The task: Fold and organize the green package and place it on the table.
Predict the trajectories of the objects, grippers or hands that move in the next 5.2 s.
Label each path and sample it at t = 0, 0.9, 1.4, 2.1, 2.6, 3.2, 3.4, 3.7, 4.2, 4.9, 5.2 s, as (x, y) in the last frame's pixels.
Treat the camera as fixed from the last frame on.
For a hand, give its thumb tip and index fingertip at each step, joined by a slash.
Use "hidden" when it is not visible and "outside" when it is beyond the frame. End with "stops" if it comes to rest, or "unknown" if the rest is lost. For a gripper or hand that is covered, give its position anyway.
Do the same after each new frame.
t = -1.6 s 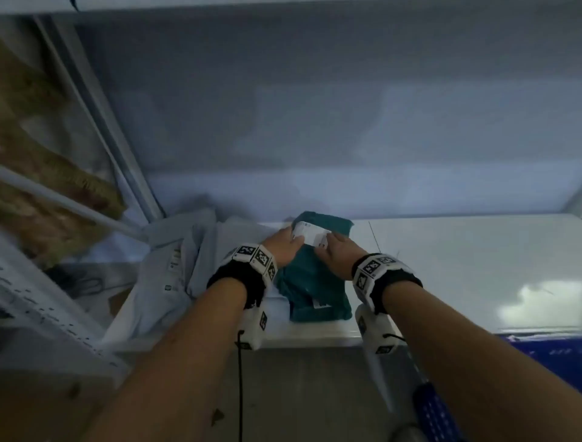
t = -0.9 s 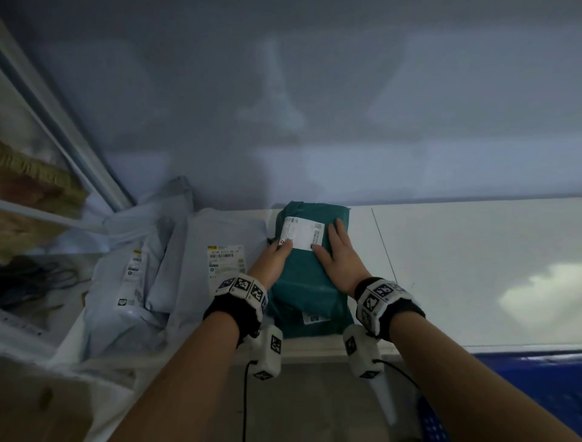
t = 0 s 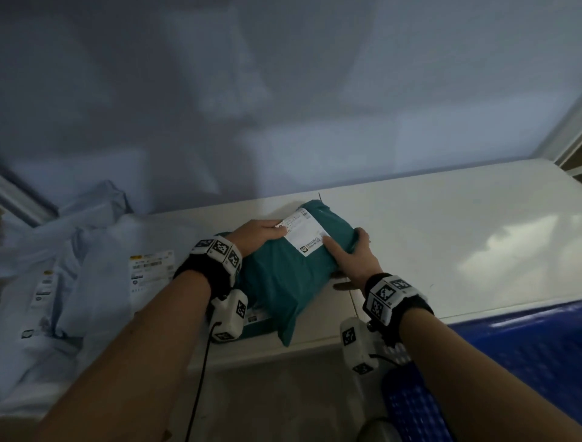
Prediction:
large green package with white label: (296, 262) (326, 260) (340, 266) (341, 264) (337, 266) (340, 267) (342, 266) (342, 261) (343, 250) (336, 260) (335, 257)
left hand: (289, 230)/(292, 223) (281, 222)/(273, 228) (304, 231)/(291, 223) (334, 241)/(325, 219) (313, 242)/(299, 221) (315, 241)/(303, 224) (310, 240)/(290, 224) (304, 228)/(282, 232) (324, 236)/(286, 217) (298, 223)/(295, 224) (339, 238)/(333, 226)
right hand: (323, 235)/(350, 228) (369, 226)/(373, 246) (366, 233)/(383, 216) (343, 233)/(348, 217) (362, 227)/(377, 207) (354, 227)/(360, 213) (374, 226)/(380, 228) (379, 222)/(378, 216) (362, 217)/(402, 195) (380, 218)/(381, 226) (379, 217)/(389, 204)

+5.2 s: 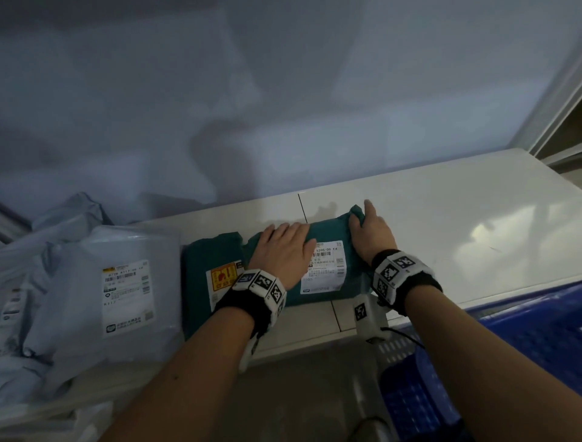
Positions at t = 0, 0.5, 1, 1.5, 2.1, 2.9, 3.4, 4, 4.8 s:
large green package with white label: (311, 258) (315, 259) (305, 265) (315, 262) (310, 271) (313, 266) (311, 267) (308, 268) (305, 262)
left hand: (312, 238)/(308, 227) (303, 242)/(302, 233) (275, 232)/(272, 230) (304, 246)/(301, 241) (272, 231)/(269, 253) (343, 249)/(340, 229) (294, 248)/(287, 225) (283, 247)/(271, 227) (267, 241)/(258, 240)
right hand: (353, 215)/(363, 202) (305, 239)/(308, 242) (333, 224)/(338, 232) (302, 223)/(302, 224) (362, 228)/(361, 240) (344, 236)/(344, 221) (331, 227)/(338, 213) (335, 227)/(345, 223) (354, 224)/(363, 219)

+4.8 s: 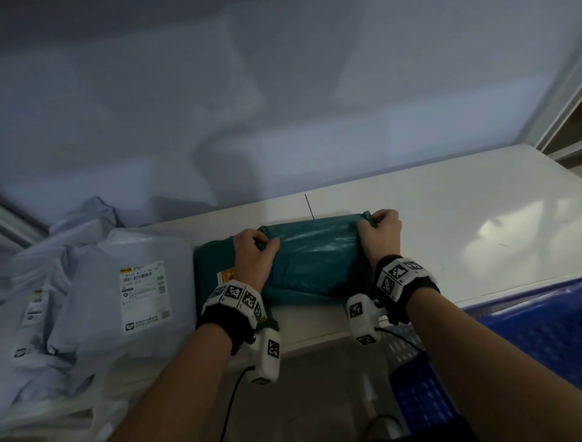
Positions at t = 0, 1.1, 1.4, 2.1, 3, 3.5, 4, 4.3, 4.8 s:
large green package with white label: (315, 260) (324, 273) (321, 275) (318, 277) (324, 270) (317, 275) stops
left hand: (277, 240)/(268, 239) (327, 258)/(323, 222) (299, 242)/(291, 223) (275, 231)/(269, 240) (282, 239)/(283, 253) (281, 236)/(254, 220) (295, 243)/(287, 261) (273, 241)/(281, 264) (272, 243)/(281, 264)
right hand: (362, 222)/(371, 217) (310, 222)/(309, 217) (323, 230)/(326, 217) (354, 220)/(359, 237) (353, 230)/(354, 247) (358, 244)/(365, 246) (347, 236)/(356, 249) (356, 234)/(358, 250) (358, 234)/(358, 252)

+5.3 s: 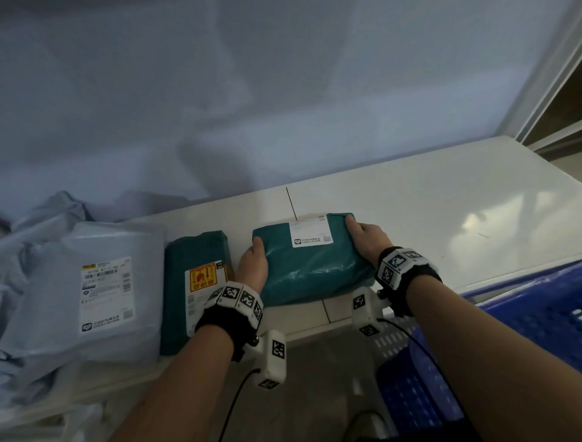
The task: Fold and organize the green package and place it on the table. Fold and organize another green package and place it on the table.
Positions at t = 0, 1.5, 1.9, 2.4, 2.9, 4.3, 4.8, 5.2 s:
large green package with white label: (309, 260) (368, 226) (379, 224) stops
small green package with yellow stickers: (196, 290) (196, 290) (196, 290) (185, 287) (164, 245) (215, 284) stops
left hand: (256, 236)/(266, 249) (261, 198)/(262, 219) (164, 246)/(187, 264) (172, 245)/(183, 266) (129, 205)/(164, 215) (218, 280)/(203, 259) (214, 255)/(214, 233) (206, 271)/(193, 252)
right hand: (347, 217)/(346, 233) (389, 182)/(389, 183) (237, 234)/(247, 247) (205, 262)/(222, 272) (214, 244)/(222, 220) (255, 267)/(280, 280) (215, 264)/(218, 242) (225, 265)/(237, 239)

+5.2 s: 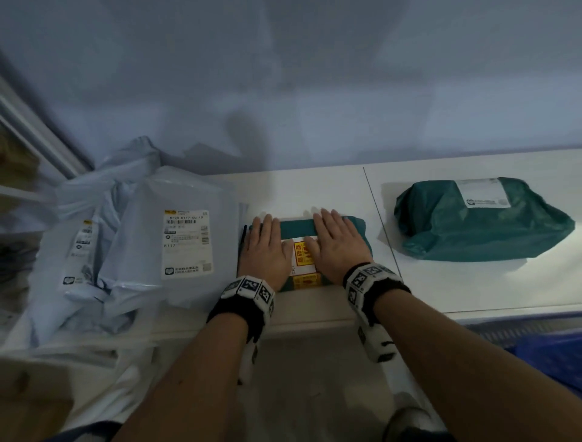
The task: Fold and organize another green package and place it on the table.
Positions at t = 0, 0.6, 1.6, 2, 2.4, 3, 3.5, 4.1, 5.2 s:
small green package with yellow stickers: (304, 252) (310, 251) (310, 246) (315, 255) (318, 254) (315, 256) (315, 255) (312, 246) (310, 257)
left hand: (287, 239)/(273, 217) (308, 248)/(305, 224) (285, 215)/(261, 208) (313, 222)/(296, 222) (320, 236)/(315, 223) (268, 217)/(279, 216) (255, 231)/(272, 236) (261, 228)/(272, 232) (265, 241)/(262, 233)
right hand: (308, 236)/(318, 211) (310, 234)/(315, 214) (352, 195)/(360, 202) (359, 212)/(350, 215) (312, 225)/(312, 217) (356, 202)/(341, 202) (380, 217)/(346, 214) (368, 214)/(360, 220) (355, 241)/(352, 238)

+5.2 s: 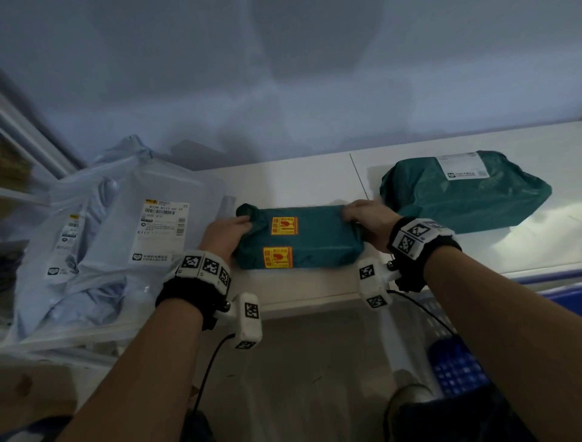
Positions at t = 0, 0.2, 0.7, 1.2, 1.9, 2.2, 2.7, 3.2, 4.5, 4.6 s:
small green package with yellow stickers: (299, 237) (300, 240) (298, 237) (296, 241) (292, 239) (285, 241) (289, 242) (295, 240) (293, 240) (289, 241)
left hand: (256, 225)/(253, 219) (255, 233)/(250, 221) (278, 231)/(261, 210) (274, 240)/(258, 217) (318, 223)/(310, 202) (275, 229)/(258, 209) (273, 229)/(257, 210) (255, 220)/(247, 213) (269, 204)/(271, 219) (267, 207)/(267, 223)
right hand: (343, 220)/(340, 217) (336, 224)/(341, 223) (324, 215)/(323, 196) (284, 232)/(288, 208) (307, 231)/(312, 201) (308, 224)/(313, 201) (319, 222)/(324, 200) (329, 207)/(339, 195) (339, 199)/(323, 199) (336, 199)/(322, 198)

